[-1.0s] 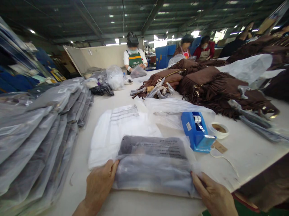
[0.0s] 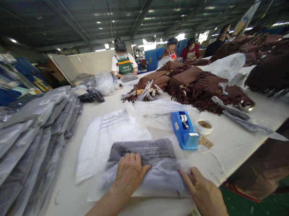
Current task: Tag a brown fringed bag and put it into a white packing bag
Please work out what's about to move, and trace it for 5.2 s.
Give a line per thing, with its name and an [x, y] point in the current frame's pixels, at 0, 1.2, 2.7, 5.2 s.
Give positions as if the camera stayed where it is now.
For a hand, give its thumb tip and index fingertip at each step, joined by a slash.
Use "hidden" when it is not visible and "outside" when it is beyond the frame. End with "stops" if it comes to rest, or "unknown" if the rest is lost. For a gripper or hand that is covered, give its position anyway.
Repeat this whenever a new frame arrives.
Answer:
translucent white packing bag: [144, 169] [146, 168] [141, 174] hidden
left hand: [147, 164]/[137, 164] [150, 171]/[159, 165] [153, 174]/[159, 165] unknown
right hand: [182, 175]/[185, 177] [186, 125]/[189, 133] [165, 162]/[169, 168] [187, 123]/[189, 132]

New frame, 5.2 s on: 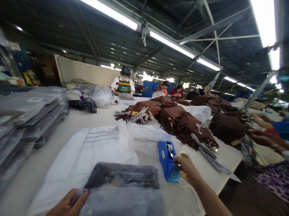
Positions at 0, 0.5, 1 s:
right hand: [173, 152]/[173, 161] [180, 173]/[177, 176] [178, 182]/[180, 189]

